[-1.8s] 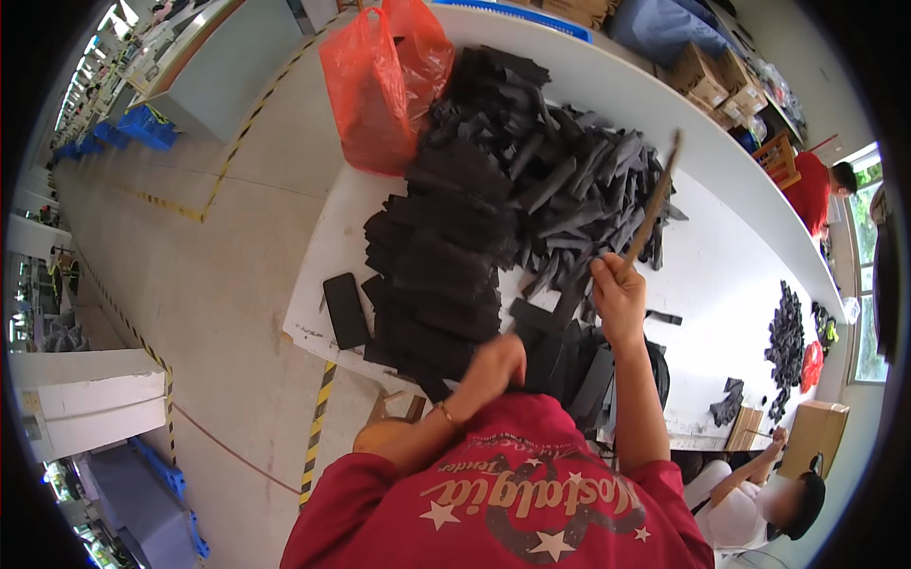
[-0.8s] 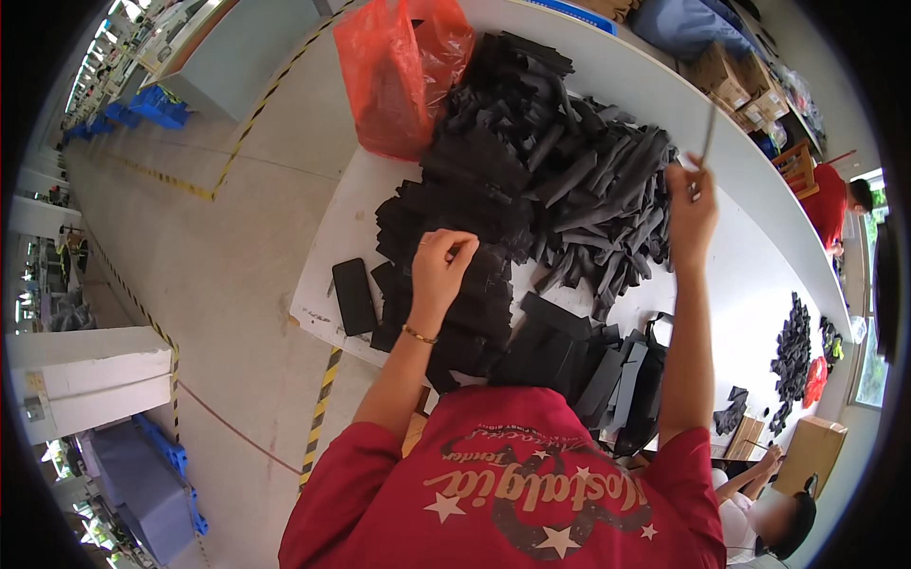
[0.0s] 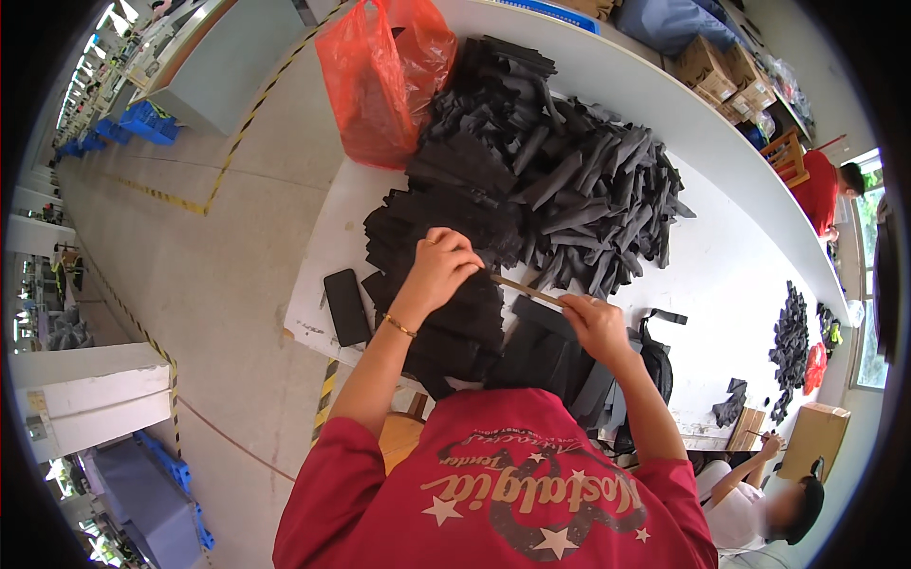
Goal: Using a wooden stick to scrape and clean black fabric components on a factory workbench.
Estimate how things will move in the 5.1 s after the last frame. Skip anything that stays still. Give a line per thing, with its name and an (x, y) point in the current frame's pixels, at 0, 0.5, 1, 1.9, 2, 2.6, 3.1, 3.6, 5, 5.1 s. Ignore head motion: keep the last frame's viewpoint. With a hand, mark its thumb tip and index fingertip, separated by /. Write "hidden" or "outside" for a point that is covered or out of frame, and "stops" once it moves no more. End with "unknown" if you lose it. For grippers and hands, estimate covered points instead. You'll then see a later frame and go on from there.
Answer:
wooden stick: (524, 289) (471, 283) (513, 379) (540, 217) (533, 225) (659, 160) (556, 192) (739, 128) (475, 298) (489, 315)
black fabric strip: (470, 276) (471, 287) (451, 298) (517, 301) (518, 302) (591, 237) (531, 278) (665, 88) hidden hidden
left hand: (478, 270)/(479, 268) (464, 264)/(475, 262) (400, 228)/(416, 234) (520, 282)/(524, 286) (516, 274)/(524, 286) (526, 357)/(526, 375) (521, 249)/(534, 262) (509, 311)/(510, 304) (461, 273)/(470, 272) (459, 268)/(467, 268)
right hand: (565, 310)/(564, 300) (502, 320)/(502, 306) (547, 405)/(548, 399) (539, 290)/(540, 296) (536, 295)/(537, 301) (624, 208)/(615, 220) (550, 263)/(548, 278) (708, 149)/(687, 152) (501, 337)/(502, 323) (507, 345)/(507, 333)

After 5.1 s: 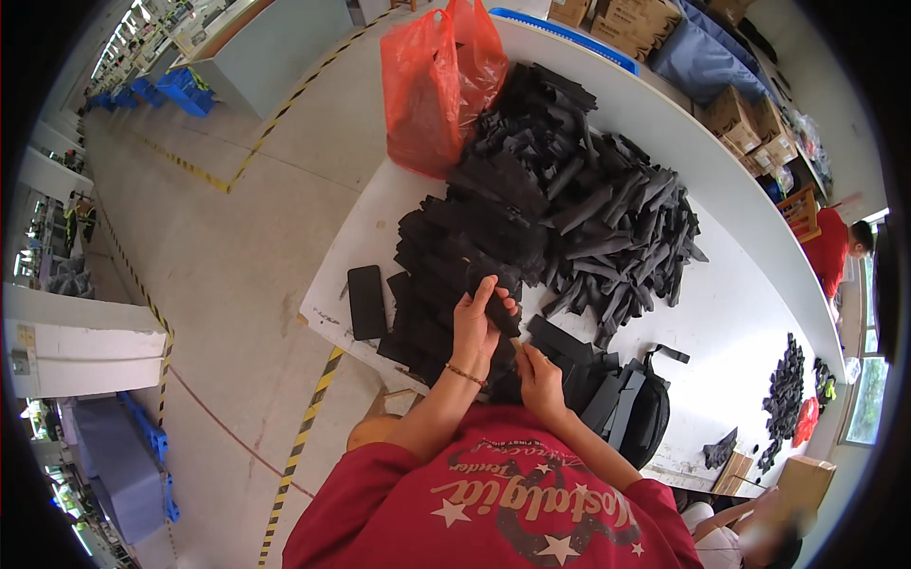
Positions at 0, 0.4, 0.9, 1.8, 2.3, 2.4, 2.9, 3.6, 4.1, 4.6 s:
wooden stick: (507, 327) (535, 374) (570, 264) (651, 200) (590, 230) (587, 230) (568, 277) (544, 330) (535, 315) (535, 316)
black fabric strip: (497, 309) (485, 308) (527, 315) (571, 296) (547, 317) (547, 313) (630, 231) hidden hidden hidden
left hand: (487, 277)/(494, 279) (479, 257)/(484, 264) (506, 264)/(509, 264) (536, 364)/(535, 379) (551, 276)/(556, 281) (542, 270)/(552, 278) (489, 259)/(487, 263) (471, 294)/(469, 292) (472, 289)/(470, 287) (484, 294)/(482, 293)
right hand: (521, 359)/(522, 347) (557, 413)/(562, 410) (545, 324)/(549, 321) (621, 260)/(616, 266) (564, 296)/(565, 303) (562, 296)/(564, 305) (662, 233)/(661, 233) (587, 355)/(586, 346) (578, 343)/(578, 334) (571, 341)/(571, 330)

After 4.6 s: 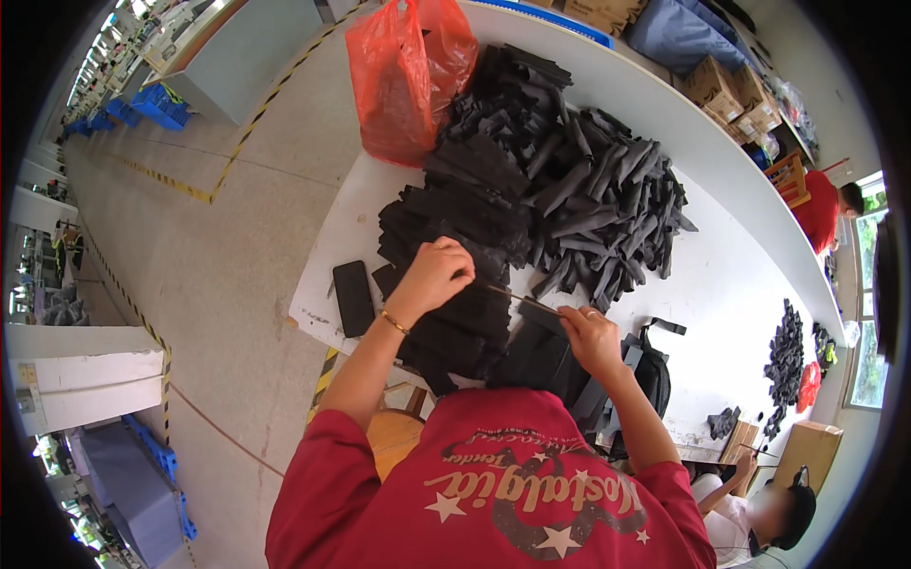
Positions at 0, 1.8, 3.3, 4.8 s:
wooden stick: (524, 299) (510, 297) (534, 225) (706, 133)
black fabric strip: (475, 283) (477, 261) (521, 284) (644, 157)
left hand: (470, 281)/(468, 279) (460, 227)/(466, 224) (503, 241)/(505, 237) (468, 237)/(466, 236)
right hand: (563, 321)/(562, 310) (535, 332)/(534, 327) (546, 283)/(548, 283) (672, 182)/(673, 181)

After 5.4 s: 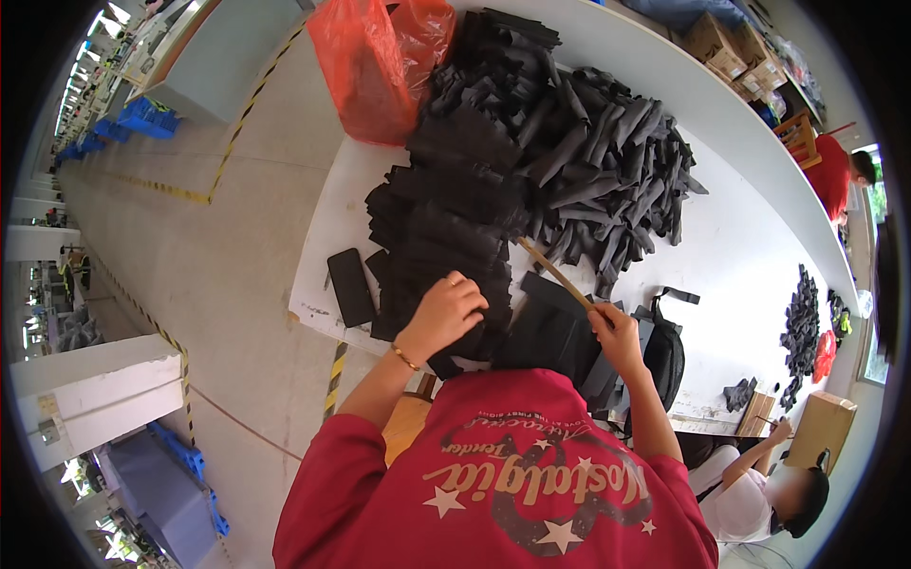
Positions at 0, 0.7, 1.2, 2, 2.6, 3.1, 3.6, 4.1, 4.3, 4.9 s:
wooden stick: (558, 276) (542, 319) (484, 273) (507, 316) (567, 305) (515, 267) (541, 284) (689, 201) (683, 151) (658, 202)
black fabric strip: hidden (486, 314) (489, 282) (473, 281) (526, 282) (544, 301) (563, 322) (626, 272) (631, 241) (573, 271)
left hand: (482, 313)/(483, 304) (489, 308)/(487, 304) (476, 274)/(486, 266) (453, 230)/(458, 233) (414, 272)/(419, 272) (447, 280)/(443, 279) (573, 337)/(576, 317) (561, 366)/(555, 375) (536, 310)/(538, 317) (567, 257)/(572, 249)
right hand: (594, 315)/(593, 311) (583, 336)/(582, 325) (517, 327)/(514, 307) (536, 359)/(535, 348) (581, 360)/(582, 351) (531, 306)/(542, 300) (578, 322)/(585, 309) (659, 236)/(674, 236) (661, 234)/(671, 228) (580, 260)/(595, 260)

